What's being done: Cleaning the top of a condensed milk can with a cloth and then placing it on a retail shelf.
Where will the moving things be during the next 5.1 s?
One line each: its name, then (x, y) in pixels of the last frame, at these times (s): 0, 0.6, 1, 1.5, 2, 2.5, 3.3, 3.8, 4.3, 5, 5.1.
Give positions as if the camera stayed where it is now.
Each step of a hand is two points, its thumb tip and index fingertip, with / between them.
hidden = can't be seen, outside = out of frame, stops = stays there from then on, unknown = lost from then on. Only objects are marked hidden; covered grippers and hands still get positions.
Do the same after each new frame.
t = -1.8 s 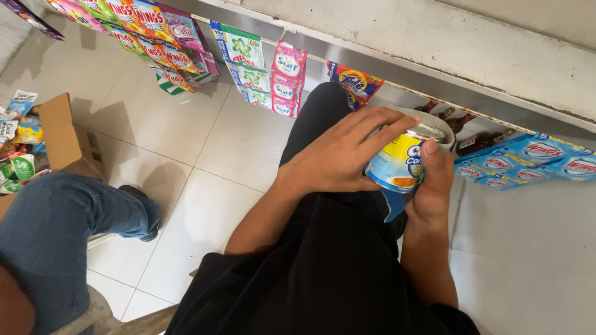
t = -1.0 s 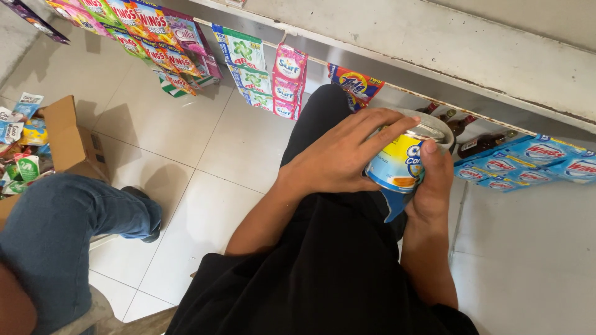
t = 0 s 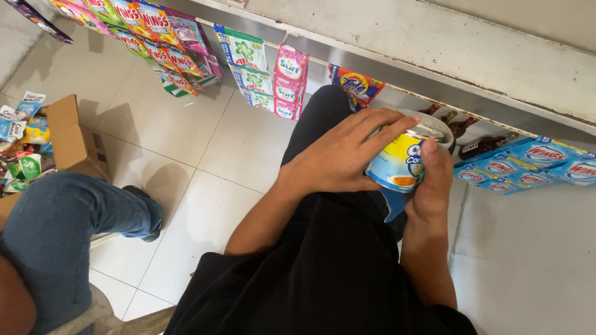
yellow and blue condensed milk can: (402, 158) (402, 156) (401, 157) (401, 156) (401, 155) (391, 158) (388, 162) (376, 166) (381, 165) (385, 162) (386, 162)
roll of clear tape: (438, 130) (436, 128) (435, 129) (435, 128) (434, 128) (419, 128) (415, 133) (404, 135) (409, 134) stops
left hand: (382, 185)/(414, 119) (381, 184)/(414, 117) (380, 184)/(413, 118) (377, 185)/(413, 116) (378, 183)/(413, 116) (377, 182)/(402, 122) (368, 197)/(401, 113) (368, 201)/(384, 128) (367, 214)/(397, 113) (366, 200)/(387, 121) (367, 200)/(388, 122)
right hand: (430, 145)/(413, 127) (429, 144)/(412, 128) (429, 144)/(412, 127) (429, 143)/(412, 127) (428, 143)/(412, 127) (409, 148)/(407, 127) (419, 146)/(397, 137) (404, 147)/(384, 141) (416, 142)/(396, 137) (422, 137)/(400, 133) (422, 137)/(400, 134)

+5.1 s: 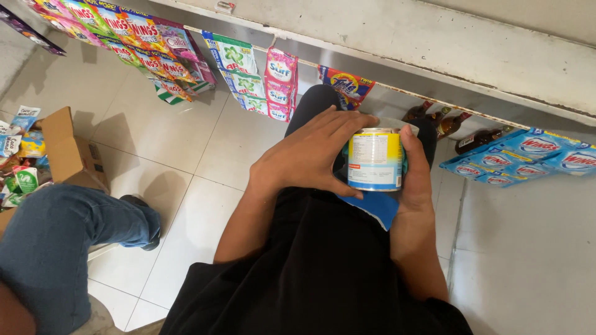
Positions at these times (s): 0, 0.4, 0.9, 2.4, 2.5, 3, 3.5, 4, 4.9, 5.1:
yellow and blue condensed milk can: (375, 159) (374, 159) (374, 158) (373, 149) (378, 149) (376, 149) (379, 148) stops
roll of clear tape: (399, 128) (398, 127) (398, 127) (406, 132) (410, 130) (409, 131) (413, 131) (415, 130) stops
left hand: (357, 198)/(374, 120) (355, 197)/(374, 119) (354, 196)/(373, 120) (354, 182)/(369, 112) (359, 181)/(376, 111) (348, 179)/(371, 109) (371, 181)/(378, 110) (365, 187)/(376, 104) (368, 181)/(377, 110) (367, 182)/(377, 111)

